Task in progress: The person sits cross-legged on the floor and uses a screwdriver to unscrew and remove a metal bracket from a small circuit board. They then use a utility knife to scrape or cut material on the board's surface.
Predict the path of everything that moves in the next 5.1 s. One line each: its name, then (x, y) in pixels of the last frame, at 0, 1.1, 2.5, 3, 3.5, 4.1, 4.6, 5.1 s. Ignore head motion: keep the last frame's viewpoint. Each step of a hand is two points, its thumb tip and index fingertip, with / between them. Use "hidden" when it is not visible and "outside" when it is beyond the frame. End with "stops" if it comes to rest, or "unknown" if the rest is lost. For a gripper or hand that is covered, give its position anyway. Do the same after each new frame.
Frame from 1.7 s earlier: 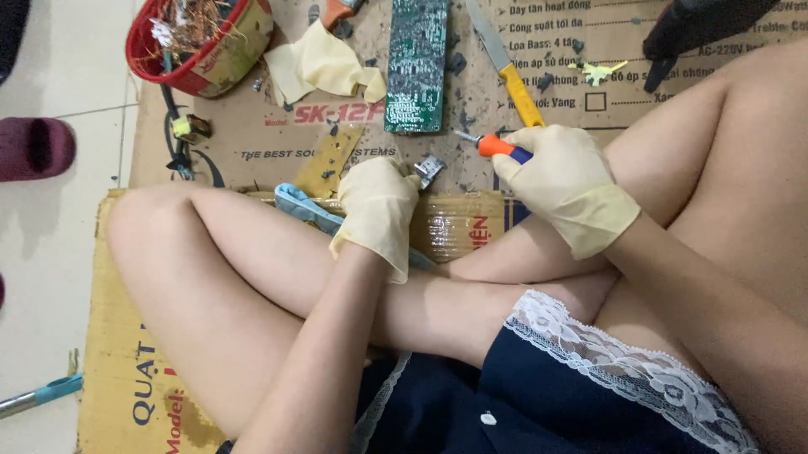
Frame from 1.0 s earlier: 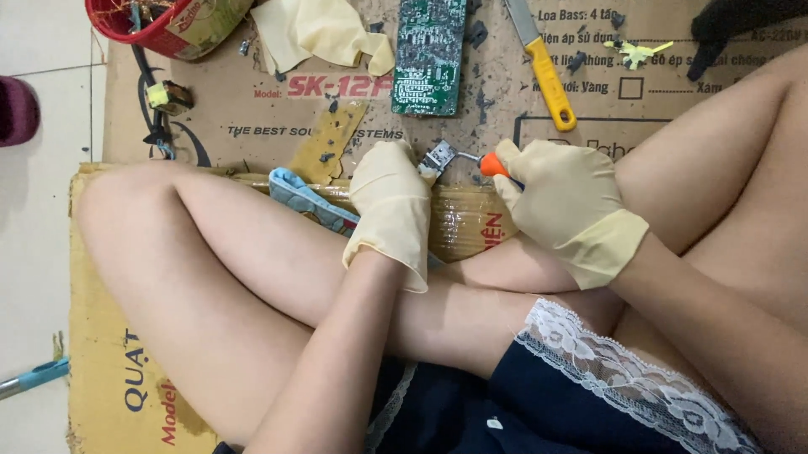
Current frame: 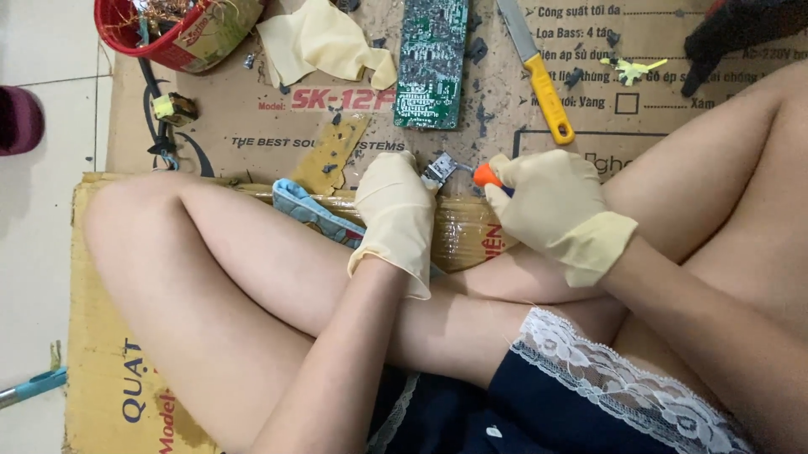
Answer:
orange and blue screwdriver: (489, 178) (473, 179) (485, 188) (487, 190) (490, 185) (530, 136) (537, 139) (539, 128)
small silver metal bracket: (437, 172) (438, 173) (437, 175) (439, 174) (436, 172) (445, 154) (479, 179) (477, 175)
left hand: (425, 180)/(414, 171) (430, 184)/(415, 173) (429, 186)/(416, 174) (432, 185)/(417, 173) (433, 186)/(416, 174) (441, 125)/(443, 132) (439, 123)/(442, 151) (426, 150)/(431, 160)
right hand: (487, 185)/(498, 177) (474, 197)/(493, 190) (483, 201)/(497, 192) (486, 200)/(496, 190) (489, 196)/(495, 188) (483, 164)/(501, 169) (496, 193)/(516, 185) (507, 157)/(517, 171)

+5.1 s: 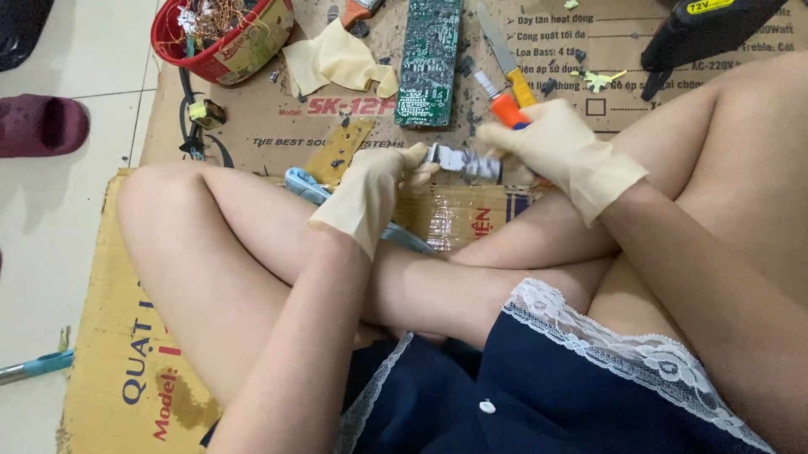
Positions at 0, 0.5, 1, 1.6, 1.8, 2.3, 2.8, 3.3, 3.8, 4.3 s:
orange and blue screwdriver: (510, 112) (496, 156) (491, 178) (482, 178) (485, 176) (477, 175) (488, 159) (493, 161) (492, 158) (486, 163)
left hand: (421, 145)/(425, 154) (424, 177)/(417, 172) (440, 186)/(426, 177) (439, 186)/(427, 178) (439, 185)/(427, 178) (439, 185)/(426, 177) (443, 182)/(425, 172) (459, 171)/(439, 157) (450, 169)/(440, 156) (455, 164)/(441, 163)
right hand: (485, 136)/(495, 151) (489, 161)/(501, 163) (488, 185)/(490, 176) (482, 189)/(494, 180) (484, 187)/(495, 176) (478, 187)/(491, 176) (482, 169)/(497, 165) (488, 171)/(502, 170) (489, 167)/(494, 164) (483, 173)/(499, 168)

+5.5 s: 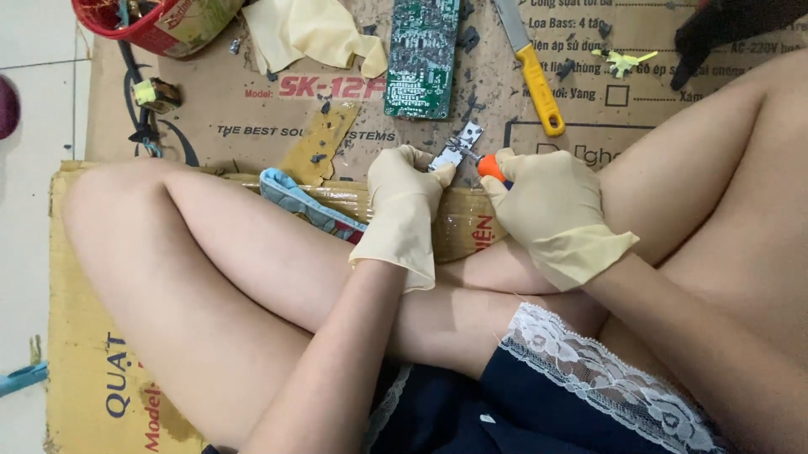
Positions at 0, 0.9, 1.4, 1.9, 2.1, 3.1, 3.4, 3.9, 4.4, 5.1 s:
orange and blue screwdriver: (491, 168) (473, 173) (490, 168) (491, 174) (486, 188) (492, 180) (493, 176) (495, 181) (492, 180) (487, 189)
right hand: (485, 181)/(492, 173) (470, 180)/(476, 170) (483, 181)/(495, 163) (485, 185)/(497, 182) (482, 197)/(486, 184) (483, 191)/(493, 176) (485, 189)/(497, 180) (489, 187)/(498, 182) (487, 186)/(494, 174) (483, 195)/(495, 182)

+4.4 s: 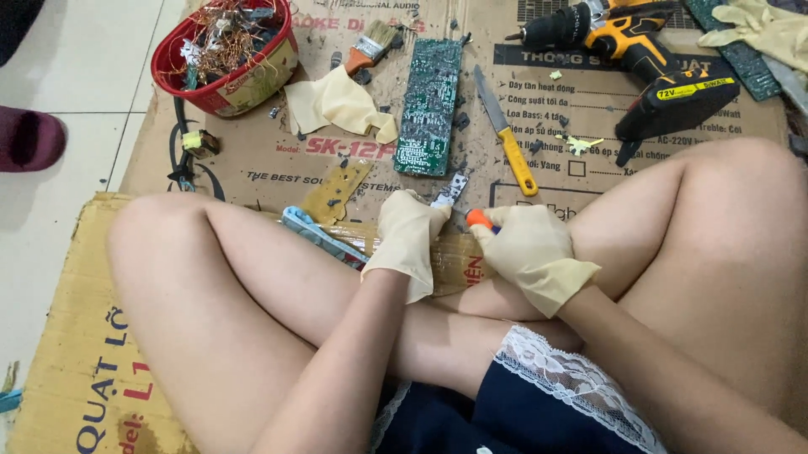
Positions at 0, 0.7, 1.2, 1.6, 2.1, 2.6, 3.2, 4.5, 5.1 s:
orange and blue screwdriver: (480, 219) (475, 227) (472, 233) (477, 223) (480, 221) (486, 213) (491, 202) (488, 216) (482, 222)
left hand: (448, 207)/(419, 204) (448, 209)/(424, 207) (446, 209)/(423, 208) (447, 208)/(421, 206) (448, 208)/(424, 208) (448, 209)/(423, 208) (448, 206)/(424, 204) (450, 218)/(459, 224) (450, 220)/(458, 227)
right hand: (475, 222)/(481, 216) (472, 231)/(481, 223) (471, 239)/(476, 233) (472, 227)/(476, 218) (474, 223)/(479, 218) (475, 225)/(481, 218) (481, 208)/(489, 208) (483, 214)/(488, 222) (477, 227)/(487, 233)

